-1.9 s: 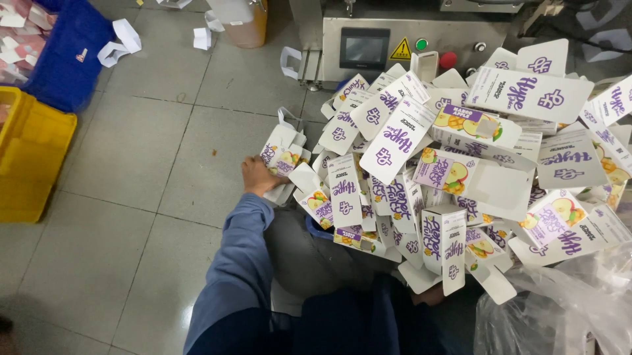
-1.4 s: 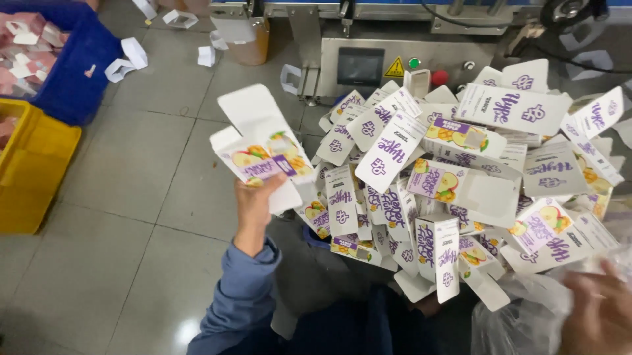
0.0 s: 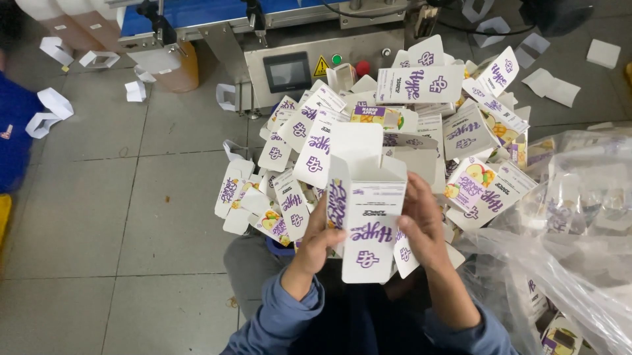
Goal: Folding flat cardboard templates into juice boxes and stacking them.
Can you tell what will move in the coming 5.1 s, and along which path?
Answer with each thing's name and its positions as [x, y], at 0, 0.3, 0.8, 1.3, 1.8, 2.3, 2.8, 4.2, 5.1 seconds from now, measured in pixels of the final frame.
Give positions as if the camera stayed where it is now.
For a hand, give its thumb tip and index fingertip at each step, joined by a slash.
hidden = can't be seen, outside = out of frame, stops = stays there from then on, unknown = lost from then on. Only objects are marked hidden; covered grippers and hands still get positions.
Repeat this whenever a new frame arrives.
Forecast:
white and purple juice carton: [367, 207] [373, 208] [374, 231] [365, 238] [360, 221] [364, 222] [360, 216] [303, 148] [359, 113]
left hand: [347, 235]/[351, 180] [361, 224]/[330, 172] [365, 225]/[365, 197] [359, 228]/[355, 207] [365, 241]/[342, 183] [369, 246]/[348, 188] [366, 249]/[342, 183] [303, 141]/[278, 94] [346, 121]/[365, 94]
right hand: [395, 216]/[401, 171] [390, 218]/[404, 171] [395, 218]/[384, 206] [376, 222]/[379, 191] [376, 211]/[376, 205] [375, 205]/[370, 192] [363, 220]/[359, 197] [441, 235]/[458, 208] [444, 244]/[444, 229]

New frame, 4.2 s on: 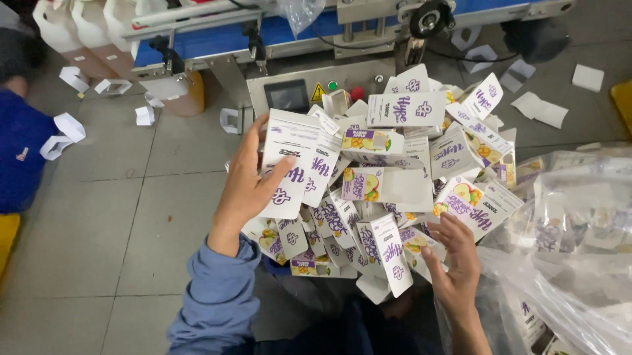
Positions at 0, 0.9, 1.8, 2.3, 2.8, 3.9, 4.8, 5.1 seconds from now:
white and purple juice carton: [288, 163] [343, 131] [343, 155] [344, 160] stops
white and purple juice carton: hidden hidden hidden hidden hidden [186, 191] [337, 241] [343, 249]
left hand: [291, 156]/[269, 114] [333, 139]/[350, 115] [342, 179]/[379, 176] [326, 191]/[384, 206] [222, 199]/[207, 194] [209, 205]/[169, 190] [337, 232]/[338, 246] [328, 245]/[333, 217]
right hand: [425, 246]/[440, 220] [431, 256]/[431, 242] [420, 261]/[420, 247] [415, 262]/[415, 248] [429, 247]/[428, 263] [417, 245]/[419, 246] [358, 240]/[363, 221] [382, 244]/[346, 247]

